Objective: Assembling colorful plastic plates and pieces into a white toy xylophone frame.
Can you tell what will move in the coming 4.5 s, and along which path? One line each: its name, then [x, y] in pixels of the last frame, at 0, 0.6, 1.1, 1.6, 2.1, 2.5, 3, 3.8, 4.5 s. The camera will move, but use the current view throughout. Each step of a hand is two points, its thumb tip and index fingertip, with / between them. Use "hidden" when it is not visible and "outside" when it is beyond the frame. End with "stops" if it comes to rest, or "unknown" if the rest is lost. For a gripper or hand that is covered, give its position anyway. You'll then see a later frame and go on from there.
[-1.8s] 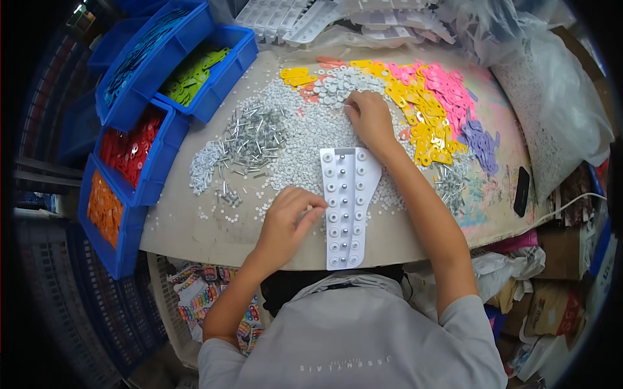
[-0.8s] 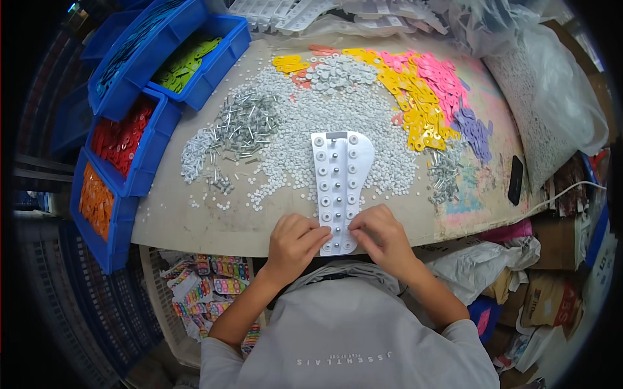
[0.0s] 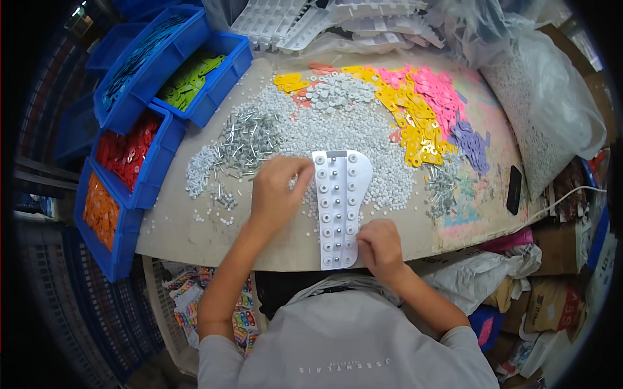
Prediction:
left hand: [310, 172]/[307, 168] [317, 109]/[316, 106] [331, 189]/[333, 182] [318, 260]/[318, 257] [325, 265]/[327, 260] [328, 263]/[328, 259] [327, 263]/[327, 259] [288, 243]/[283, 235] [131, 229]/[126, 229]
right hand: [360, 238]/[360, 234] [350, 112]/[350, 107] [356, 107]/[360, 105] [355, 120]/[353, 114] [373, 139]/[376, 135] [364, 249]/[364, 245] [348, 263]/[351, 259] [227, 206]/[211, 195] [150, 163]/[150, 158]

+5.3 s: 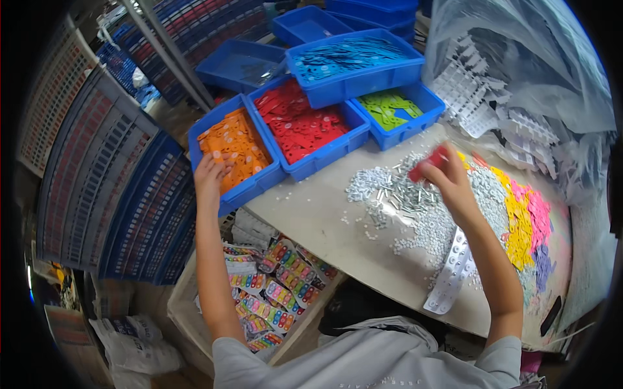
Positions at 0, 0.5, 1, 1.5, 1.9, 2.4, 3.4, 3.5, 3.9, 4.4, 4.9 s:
red xylophone plate: [426, 165] [476, 234] [454, 239] [456, 239] [464, 240] stops
orange xylophone plate: hidden [404, 208] [461, 222] [462, 230] stops
green xylophone plate: hidden hidden hidden hidden hidden hidden [468, 175] [479, 207] [454, 261] stops
blue xylophone plate: hidden hidden hidden hidden hidden hidden [309, 52] [315, 49] [462, 234] [464, 249] [464, 249]
left hand: [219, 159]/[221, 153] [391, 210]/[388, 208] [448, 222]/[441, 217] [454, 228]/[457, 210] [371, 68]/[366, 54] [326, 78]/[321, 73] [298, 43]/[304, 49] [307, 46]/[312, 46] [442, 234]/[441, 230] [451, 252]/[450, 247] [448, 250]/[457, 222]
right hand: [419, 164]/[423, 154] [476, 237]/[477, 231] [457, 241]/[464, 233] [454, 239]/[481, 220] [462, 237]/[480, 221] [390, 120]/[396, 116] [471, 182]/[470, 183] [482, 213]/[482, 215] [453, 265]/[458, 263] [447, 261]/[471, 246] [445, 261]/[473, 245]

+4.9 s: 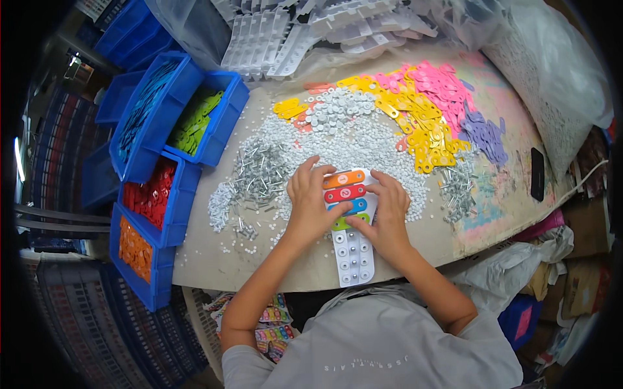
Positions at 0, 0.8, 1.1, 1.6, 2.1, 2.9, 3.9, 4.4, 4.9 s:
yellow xylophone plate: hidden hidden [300, 137] [326, 213] [315, 158] [301, 238] [332, 254] [333, 258] [359, 249]
salmon xylophone plate: hidden hidden hidden hidden hidden hidden [387, 243] [347, 237] [353, 235]
left hand: [347, 206]/[333, 174] [289, 114]/[289, 114] [287, 136]/[295, 141] [313, 215]/[322, 215] [304, 162]/[309, 161] [293, 244]/[296, 236] [322, 257]/[325, 251] [320, 258]/[323, 253] [351, 250]/[345, 246]
right hand: [348, 221]/[368, 187] [406, 140]/[407, 133] [392, 113]/[394, 107] [408, 123]/[410, 118] [420, 124]/[421, 121] [318, 84]/[329, 83] [393, 233]/[394, 218] [360, 230]/[371, 225] [382, 222]/[389, 218]

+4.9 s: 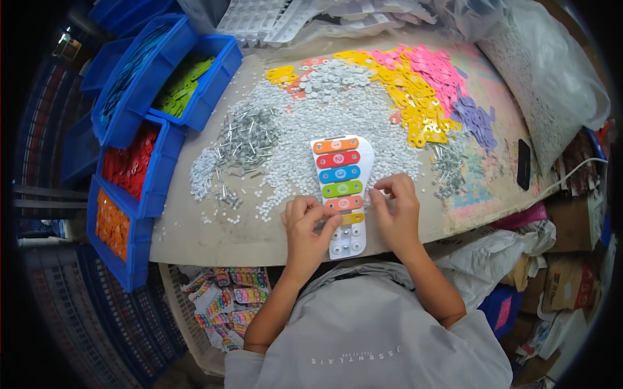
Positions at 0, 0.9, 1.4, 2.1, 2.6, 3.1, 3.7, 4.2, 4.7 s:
pink xylophone plate: hidden hidden [436, 86] [336, 235] [346, 234] stops
purple xylophone plate: hidden hidden hidden hidden hidden hidden [480, 150] [352, 253] [345, 244]
left hand: [339, 222]/[332, 217] [303, 223]/[301, 222] [307, 224]/[305, 219] [331, 235]/[322, 217] [327, 239]/[319, 220] [340, 257]/[319, 226] [337, 255]/[315, 227] [342, 255]/[327, 237] [335, 244]/[322, 229]
right hand: [372, 192]/[379, 189] [438, 89]/[433, 83] [434, 87]/[435, 86] [355, 247]/[347, 237] [365, 247]/[361, 232] [487, 141]/[492, 137] [473, 148]/[479, 146] [363, 257]/[365, 256] [358, 244]/[360, 239]

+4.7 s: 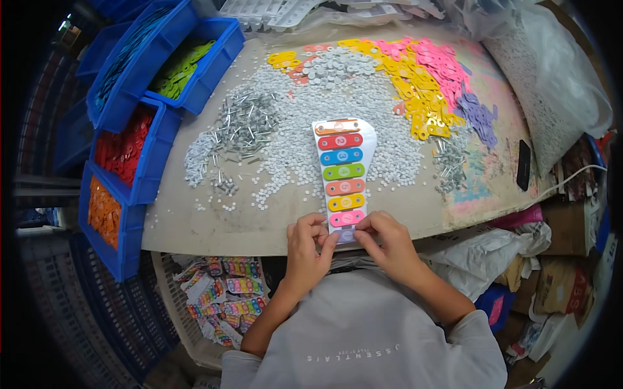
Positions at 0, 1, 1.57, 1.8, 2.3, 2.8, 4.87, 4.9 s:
left hand: [335, 235]/[323, 219] [192, 181]/[191, 180] [218, 183]/[219, 181] [269, 195]/[263, 191] [294, 167]/[298, 167] [318, 126]/[322, 127] [211, 153]/[210, 151] [211, 153]/[209, 151]
right hand: [359, 235]/[362, 230] [376, 213]/[381, 219] [476, 160]/[477, 157] [465, 145]/[467, 151] [457, 137]/[462, 143] [363, 116]/[368, 115] [472, 143]/[474, 141] [472, 143]/[473, 142]

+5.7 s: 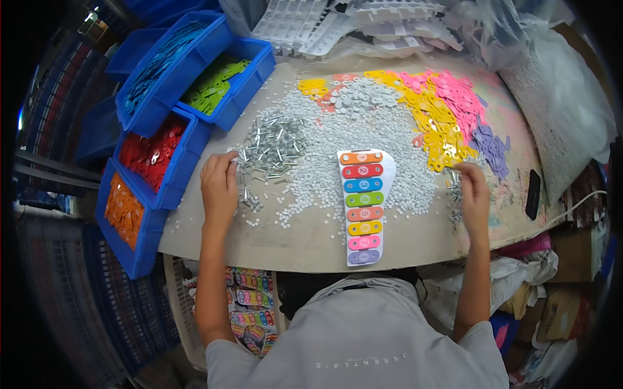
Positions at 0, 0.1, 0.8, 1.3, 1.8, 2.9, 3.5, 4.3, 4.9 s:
left hand: [234, 166]/[235, 155] [255, 169]/[256, 161] [342, 171]/[346, 169] [352, 166]/[338, 163] [359, 172]/[345, 172] [233, 145]/[230, 145] [303, 188]/[305, 181] [329, 205]/[329, 199] [343, 186]/[347, 185]
right hand: [463, 175]/[458, 166] [436, 178]/[432, 171] [381, 170]/[386, 166] [377, 167]/[390, 156] [378, 172]/[392, 159] [485, 177]/[485, 174] [480, 187]/[481, 186] [473, 178]/[476, 180] [415, 182]/[415, 183]

